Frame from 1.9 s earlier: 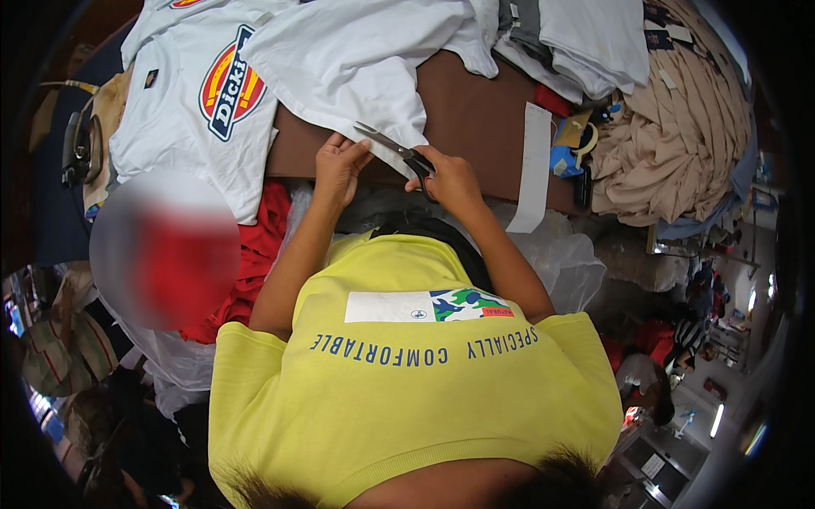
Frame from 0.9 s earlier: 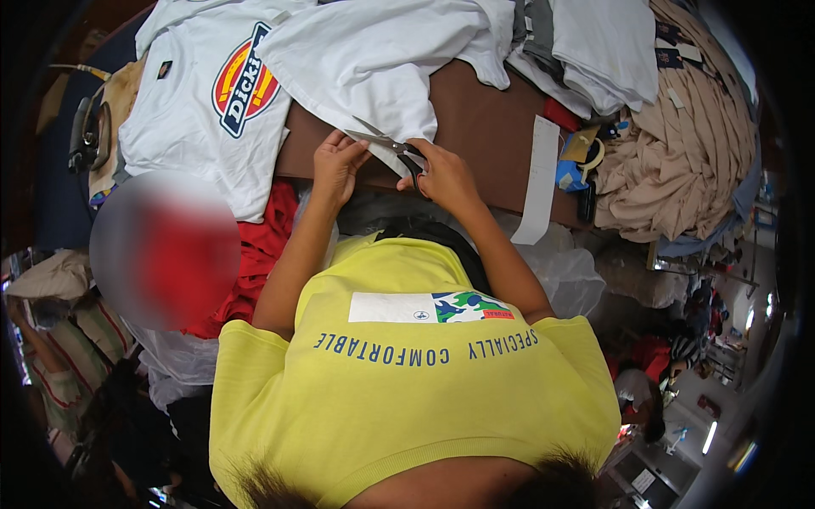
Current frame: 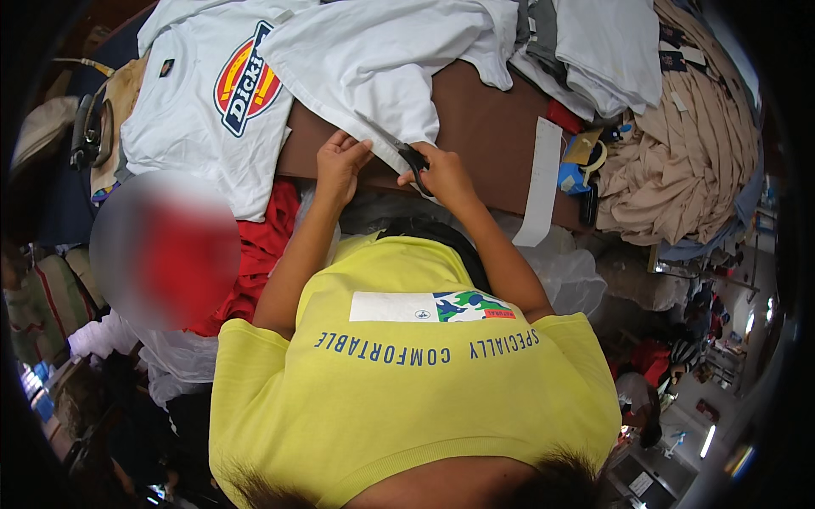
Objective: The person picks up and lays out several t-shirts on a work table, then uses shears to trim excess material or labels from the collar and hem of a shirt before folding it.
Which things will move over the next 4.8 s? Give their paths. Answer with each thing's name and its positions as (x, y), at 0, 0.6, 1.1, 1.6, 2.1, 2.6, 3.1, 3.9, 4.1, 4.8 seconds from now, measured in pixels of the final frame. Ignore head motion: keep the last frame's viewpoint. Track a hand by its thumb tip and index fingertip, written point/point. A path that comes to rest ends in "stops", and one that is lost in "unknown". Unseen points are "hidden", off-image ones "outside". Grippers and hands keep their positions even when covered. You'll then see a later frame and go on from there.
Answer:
black-handled shears: (402, 150) (419, 160) (415, 159) (425, 142) (424, 145) (426, 145) (547, 167) (550, 181) stops
white Dickies tank top: (377, 61) (382, 63) (380, 64) (379, 66) (378, 71) (374, 66) (384, 61) (442, 81) (445, 102) (406, 144)
left hand: (369, 142)/(364, 126) (382, 149)/(377, 133) (382, 148)/(376, 132) (384, 149)/(380, 136) (339, 128)/(339, 122) (350, 130)/(348, 123) (354, 100)/(352, 94) (375, 114)/(381, 98) (445, 236)/(455, 223) (363, 110)/(364, 92)
right hand: (408, 174)/(414, 149) (421, 197)/(433, 160) (429, 185)/(430, 163) (408, 180)/(432, 147) (414, 175)/(434, 149) (419, 172)/(436, 146) (539, 181)/(550, 164) (426, 172)/(424, 161) (482, 107)/(480, 109) (449, 205)/(446, 190)

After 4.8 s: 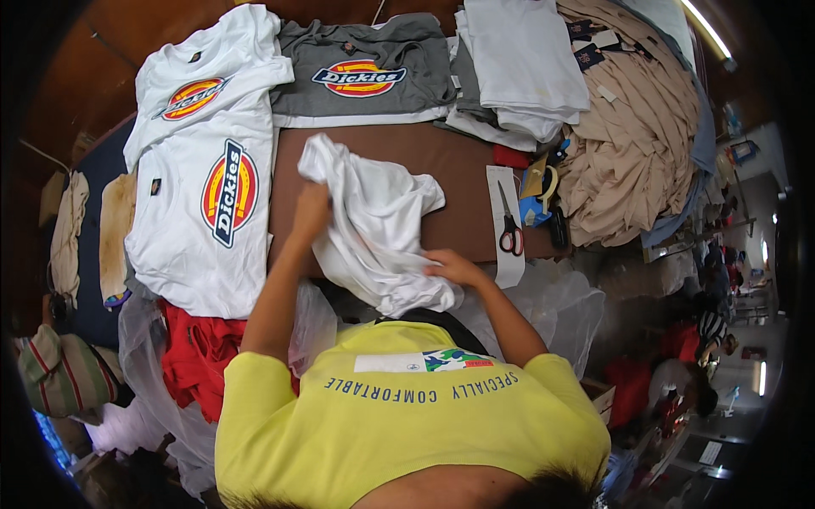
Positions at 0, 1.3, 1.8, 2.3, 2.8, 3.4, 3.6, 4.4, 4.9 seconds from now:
white Dickies tank top: (373, 227) (375, 173) (375, 184) (385, 190) (373, 185) (391, 174) (386, 180) (379, 258) (367, 181)
left hand: (329, 204)/(327, 188) (307, 222)/(311, 203) (331, 258)/(335, 255) (285, 252)/(286, 250) (263, 270)/(262, 262) (386, 203)/(376, 185) (325, 186)/(319, 175) (309, 249)/(302, 255) (197, 35)/(192, 24)
right hand: (425, 272)/(420, 258) (446, 208)/(448, 196) (465, 263)/(453, 255) (512, 235)/(513, 228) (379, 187)/(376, 172) (403, 175)/(394, 160) (456, 162)/(446, 145) (439, 288)/(428, 276) (537, 23)/(533, 5)

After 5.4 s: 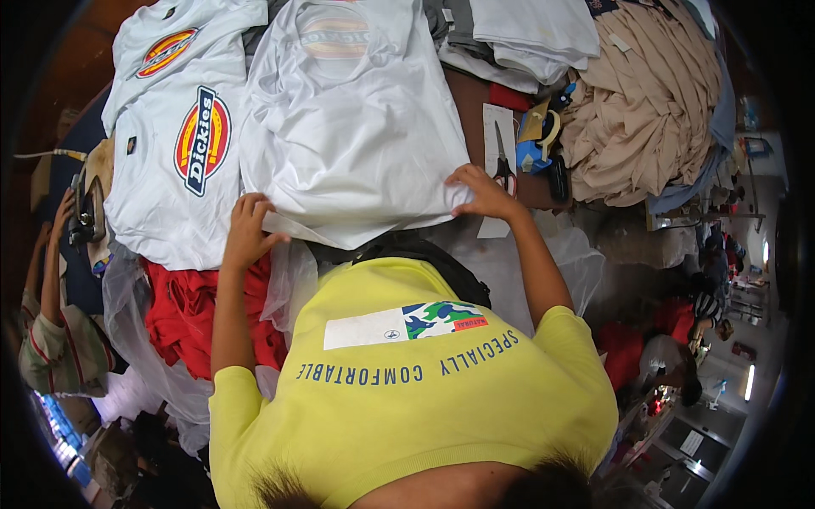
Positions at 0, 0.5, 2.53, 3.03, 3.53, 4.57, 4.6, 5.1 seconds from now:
white Dickies tank top: (354, 127) (345, 103) (376, 102) (320, 95) hidden (327, 121) (326, 123) (332, 131)
left hand: (282, 229)/(271, 209) (224, 188)/(219, 186) unknown
right hand: (458, 211)/(451, 188) (485, 168)/(488, 151) unknown

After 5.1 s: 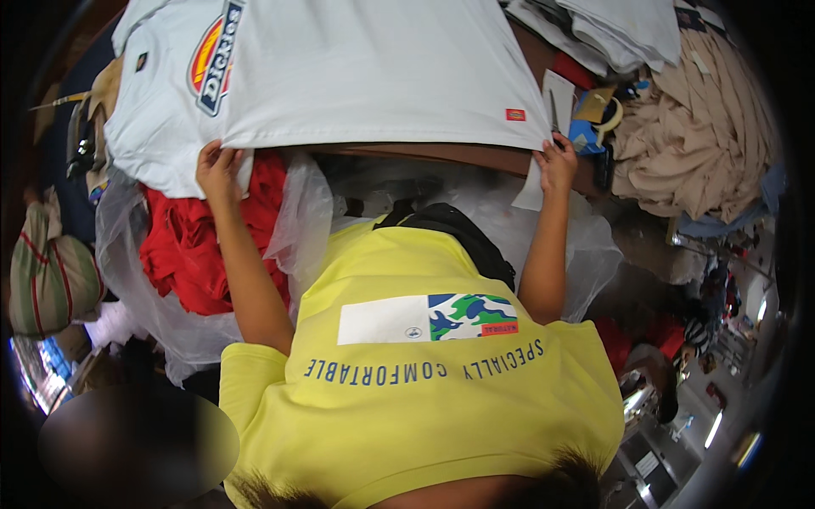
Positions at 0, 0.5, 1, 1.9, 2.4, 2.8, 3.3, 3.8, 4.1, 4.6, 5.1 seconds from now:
white Dickies tank top: (376, 61) (388, 61) (395, 58) (395, 74) (402, 112) (408, 118) (411, 158) (419, 156) (413, 109) (413, 109) (406, 114)
left hand: (229, 148)/(219, 141) (217, 128)/(216, 120) (256, 60)/(235, 46) (278, 64)/(263, 66) (295, 110)/(289, 94) (300, 91)/(312, 81) (254, 156)/(282, 133) (199, 124)/(237, 100) (299, 13)/(323, 18) (300, 42)/(284, 41) (346, 44)/(338, 24)
right hand: (544, 141)/(554, 135) (544, 140)/(546, 134) (518, 98)/(522, 92) (480, 97)/(493, 84) (490, 109)/(503, 100) (507, 112)/(510, 107) (571, 162)/(550, 149) (638, 170)/(604, 147) (534, 50)/(509, 54) (529, 60)/(534, 68) (484, 51)/(494, 44)

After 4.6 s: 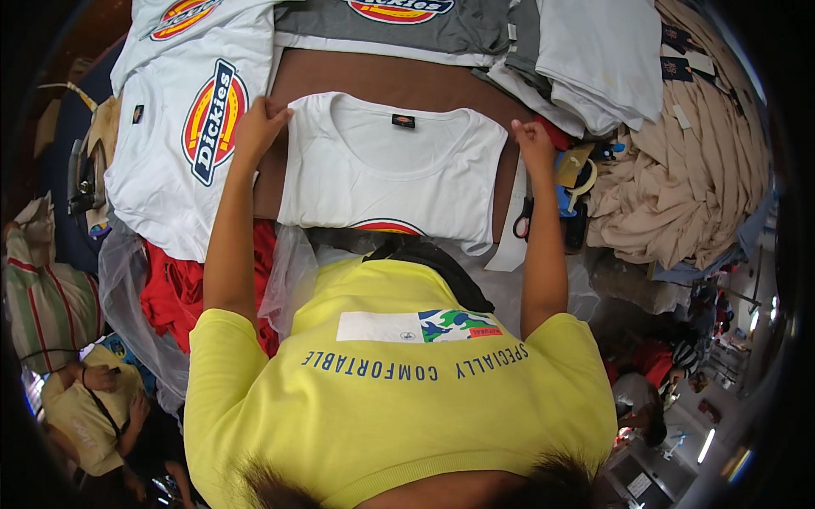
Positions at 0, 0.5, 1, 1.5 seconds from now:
left hand: (287, 110)/(272, 106) (330, 111)/(324, 89) (306, 118)/(291, 116) (312, 86)/(308, 82)
right hand: (507, 125)/(512, 129) (463, 116)/(474, 107) (515, 139)/(519, 135) (483, 107)/(486, 100)

